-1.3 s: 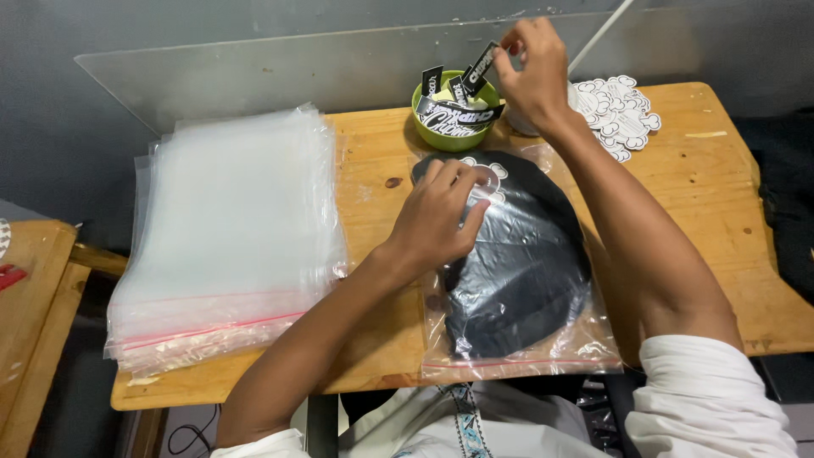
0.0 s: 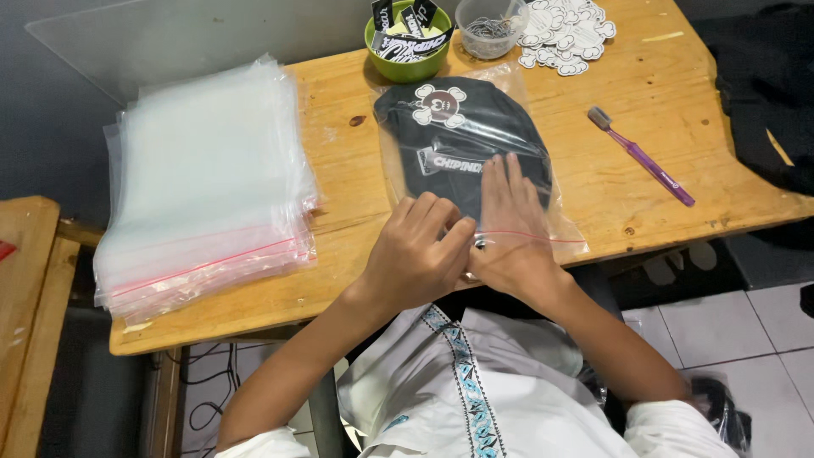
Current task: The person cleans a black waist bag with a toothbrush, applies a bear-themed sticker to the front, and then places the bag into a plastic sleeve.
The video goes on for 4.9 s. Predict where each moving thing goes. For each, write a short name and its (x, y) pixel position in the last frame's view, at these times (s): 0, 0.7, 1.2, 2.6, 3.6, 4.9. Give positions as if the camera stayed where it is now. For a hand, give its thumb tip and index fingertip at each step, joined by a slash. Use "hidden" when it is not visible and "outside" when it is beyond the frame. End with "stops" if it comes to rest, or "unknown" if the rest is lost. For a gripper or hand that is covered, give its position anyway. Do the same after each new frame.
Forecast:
left hand: (467, 231)/(463, 229) (452, 261)/(453, 225) (444, 259)/(438, 232) (473, 284)/(481, 232) (454, 273)/(480, 232) (454, 274)/(484, 232)
right hand: (466, 242)/(487, 165) (454, 276)/(469, 204) (499, 296)/(496, 274) (587, 241)/(585, 252) (565, 244)/(571, 251) (544, 247)/(549, 254)

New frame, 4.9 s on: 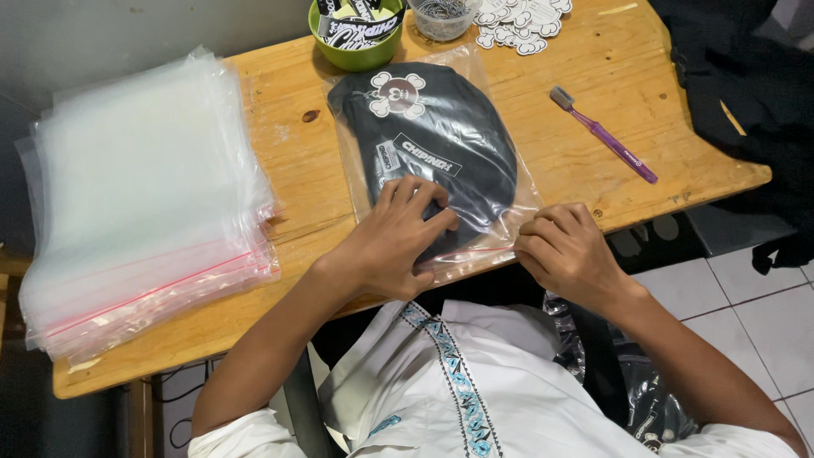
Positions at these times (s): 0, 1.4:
right hand: (512, 238)/(518, 245) (492, 243)/(496, 250)

